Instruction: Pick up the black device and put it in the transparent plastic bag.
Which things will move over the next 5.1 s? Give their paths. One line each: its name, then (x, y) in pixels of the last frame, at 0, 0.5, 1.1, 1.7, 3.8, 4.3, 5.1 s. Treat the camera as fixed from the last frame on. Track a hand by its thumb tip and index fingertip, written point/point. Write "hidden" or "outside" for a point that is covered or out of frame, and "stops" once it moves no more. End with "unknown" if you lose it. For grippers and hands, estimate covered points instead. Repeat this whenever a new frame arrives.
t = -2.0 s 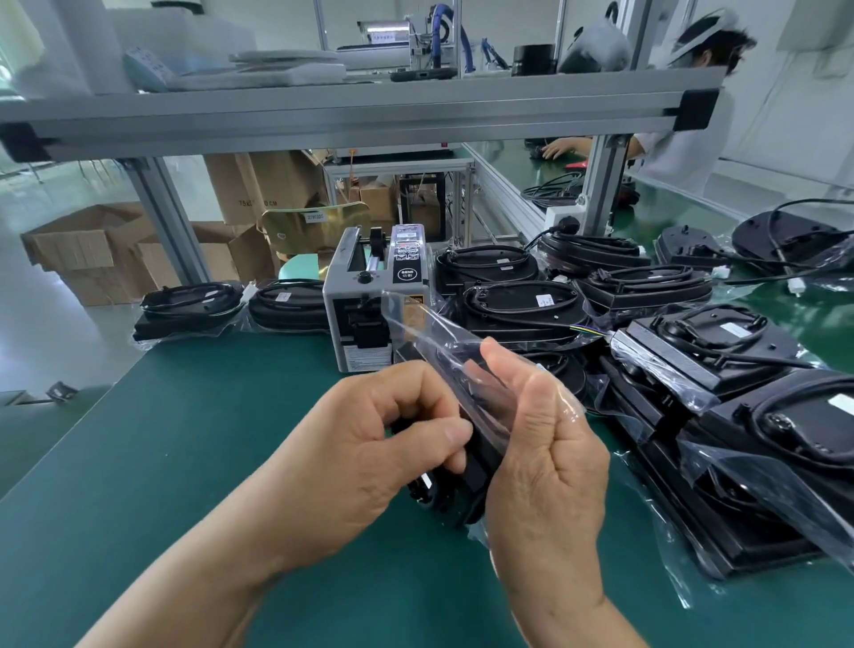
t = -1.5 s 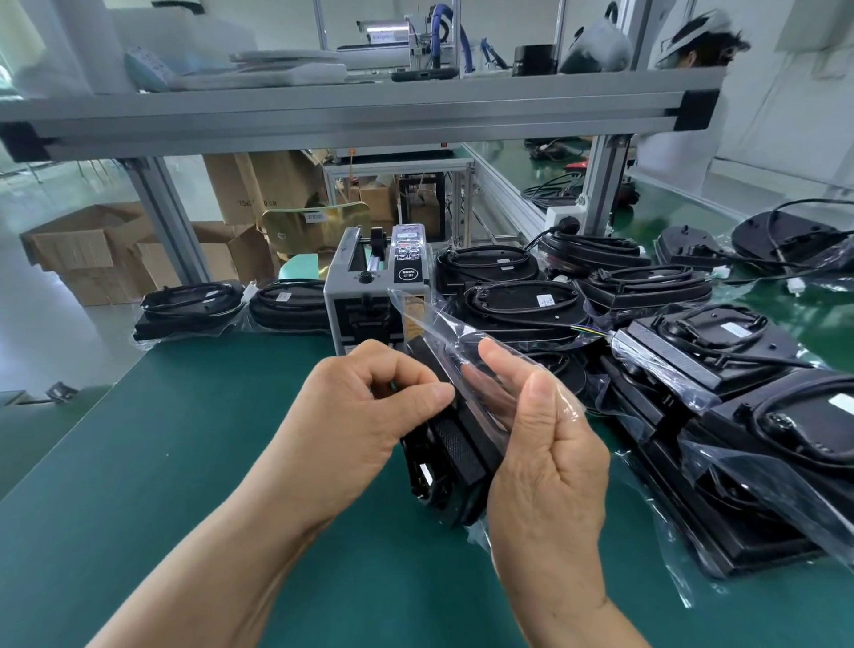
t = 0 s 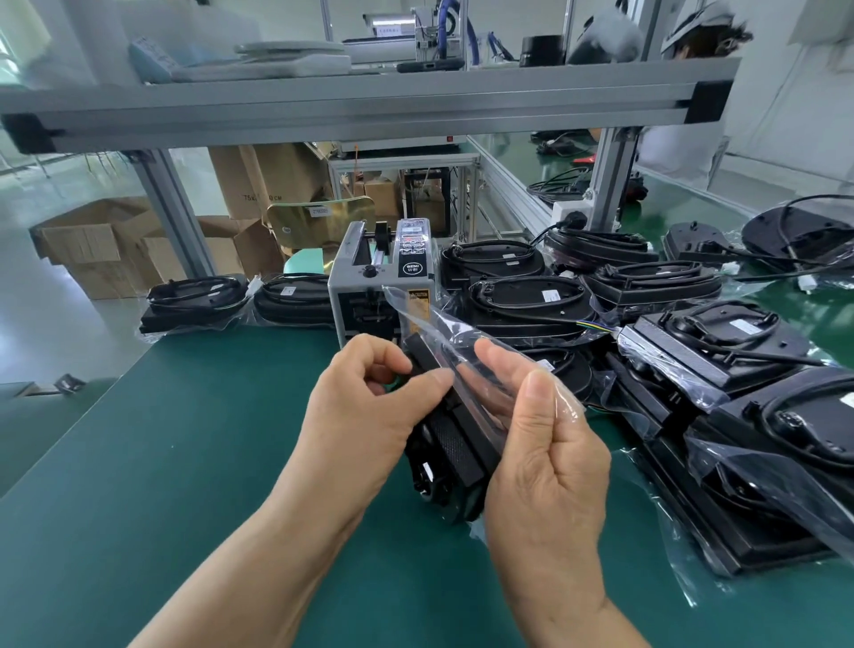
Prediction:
black device with cable and clear plastic bag: (456, 430) (464, 432) (449, 452) (458, 483) (468, 454) (479, 468) (475, 474)
left hand: (456, 373)/(416, 369) (463, 396)/(439, 371) (465, 466)/(411, 402) (508, 582)/(451, 471) (409, 340)/(396, 354) (505, 458)/(488, 465) (499, 460)/(487, 468)
right hand: (546, 378)/(488, 348) (562, 387)/(505, 353) (559, 446)/(542, 381) (569, 467)/(514, 440) (512, 510)/(503, 450) (534, 480)/(502, 436) (526, 484)/(494, 436)

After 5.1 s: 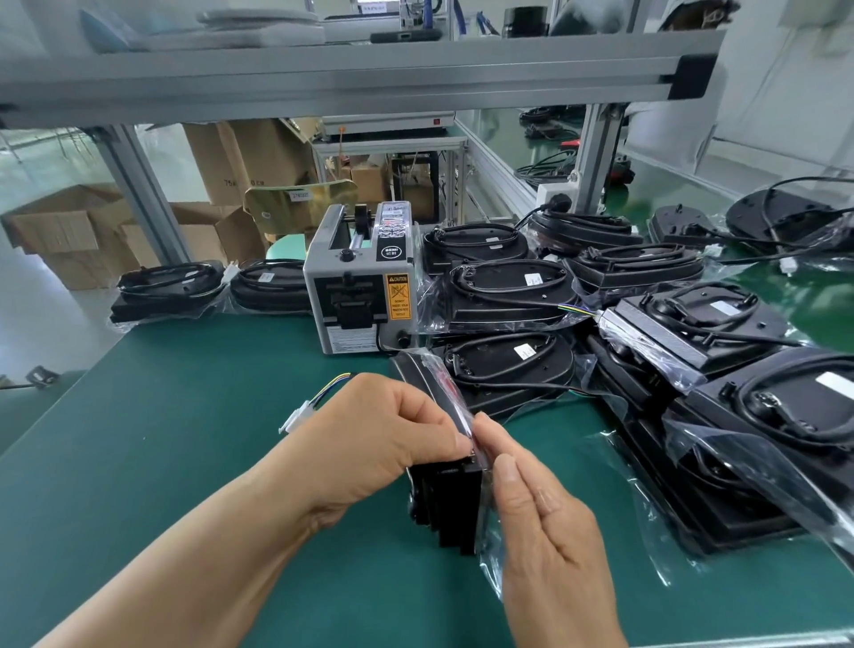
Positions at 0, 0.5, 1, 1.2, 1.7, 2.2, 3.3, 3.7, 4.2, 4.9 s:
black device with cable and clear plastic bag: (447, 461) (443, 461) (437, 449) (445, 449) (439, 446) (442, 444) (440, 449) (444, 453) (442, 455) (436, 456)
left hand: (472, 446)/(459, 455) (465, 448)/(442, 431) (471, 458)/(436, 419) (481, 475)/(442, 422) (470, 479)/(421, 438) (345, 314)/(350, 328) (406, 364)/(393, 381) (415, 358)/(409, 366) (416, 359)/(405, 365) (415, 360)/(395, 367)
right hand: (498, 470)/(467, 422) (492, 473)/(461, 425) (504, 422)/(495, 375) (402, 388)/(441, 347) (447, 364)/(464, 374) (419, 342)/(436, 356) (423, 352)/(442, 367) (429, 354)/(444, 369) (424, 356)/(441, 371) (418, 358)/(437, 373)

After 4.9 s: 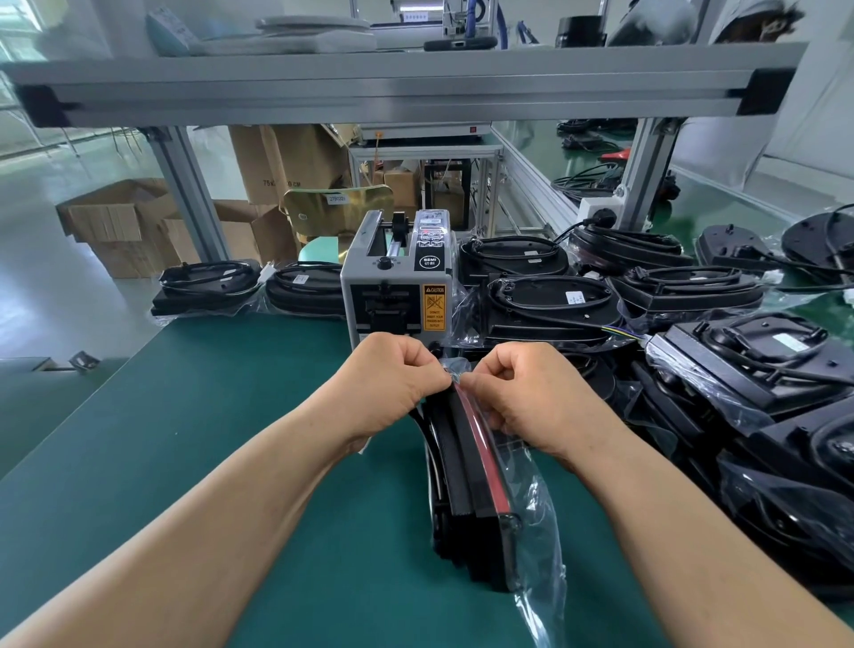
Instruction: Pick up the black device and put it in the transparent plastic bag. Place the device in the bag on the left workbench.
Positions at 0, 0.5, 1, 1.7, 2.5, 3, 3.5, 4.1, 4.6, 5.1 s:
black device with cable and clear plastic bag: (470, 481) (475, 480) (485, 481) (517, 494) (370, 444) (265, 340) (297, 336) (286, 333) stops
left hand: (451, 376)/(432, 384) (456, 371)/(438, 364) (481, 380)/(452, 369) (376, 402)/(359, 345) (306, 403)/(309, 396) (211, 330)/(206, 340) (253, 319)/(247, 339) (442, 377)/(430, 356) (556, 331)/(522, 269) (570, 347)/(574, 289)
right hand: (455, 376)/(474, 393) (461, 373)/(478, 390) (476, 375)/(487, 390) (529, 503)/(480, 384) (423, 383)/(396, 310) (369, 468)/(362, 418) (353, 460)/(354, 416) (469, 441)/(460, 403) (600, 424)/(613, 374) (602, 354)/(600, 335)

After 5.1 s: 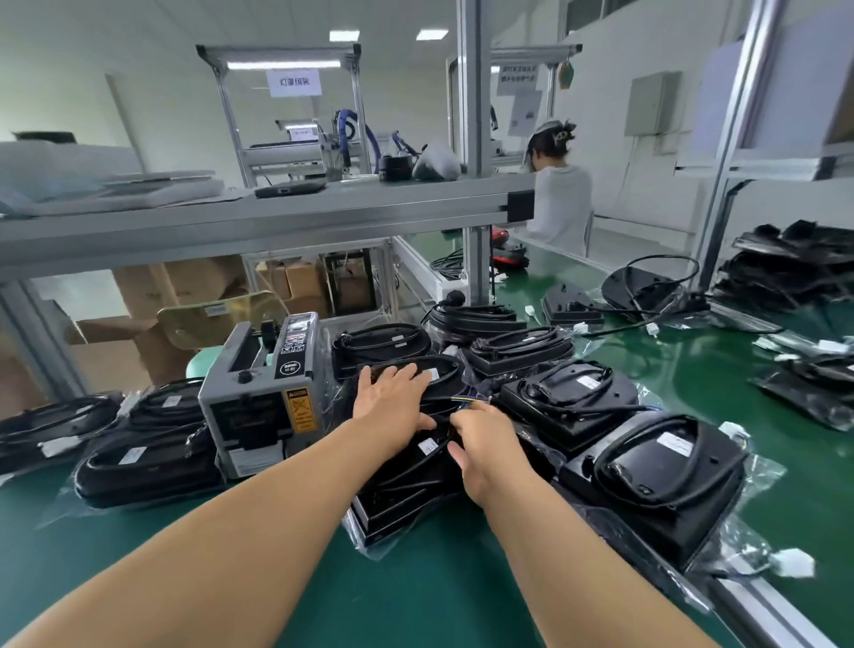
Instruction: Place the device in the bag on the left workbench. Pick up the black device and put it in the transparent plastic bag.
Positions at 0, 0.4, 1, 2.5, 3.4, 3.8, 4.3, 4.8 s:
black device with cable and clear plastic bag: (407, 390) (403, 369) (349, 489) (335, 524) (323, 528) (307, 530) stops
left hand: (432, 419)/(429, 366) (417, 384)/(398, 351) (394, 596)/(356, 496) (237, 433)/(245, 440) (223, 438)/(220, 459) (286, 463)/(270, 481) (289, 465)/(270, 484) (280, 468)/(266, 473)
right hand: (449, 423)/(449, 405) (427, 396)/(454, 402) (312, 503)/(331, 444) (292, 519)/(306, 443) (275, 536)/(287, 453) (272, 543)/(256, 465) (266, 546)/(257, 465) (264, 552)/(255, 467)

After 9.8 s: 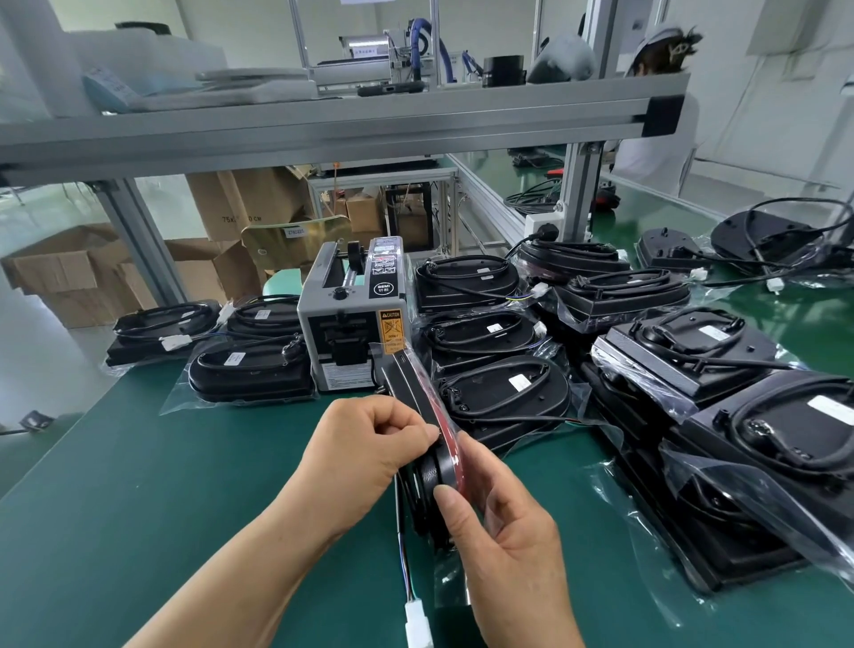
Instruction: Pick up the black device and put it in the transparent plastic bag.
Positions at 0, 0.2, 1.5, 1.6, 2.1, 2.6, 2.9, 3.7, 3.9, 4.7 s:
left hand: (438, 425)/(428, 439) (437, 427)/(427, 439) (443, 460)/(419, 427) (445, 460)/(417, 431) (355, 352)/(362, 359) (345, 333)/(343, 337) (374, 329)/(367, 334) (406, 355)/(397, 361) (405, 355)/(395, 361) (416, 351)/(405, 361)
right hand: (432, 506)/(449, 441) (432, 506)/(449, 441) (458, 452)/(457, 403) (443, 390)/(454, 362) (406, 362)/(404, 383) (420, 355)/(414, 385) (391, 375)/(394, 377) (386, 389)/(394, 381) (386, 389)/(395, 382) (385, 391)/(393, 375)

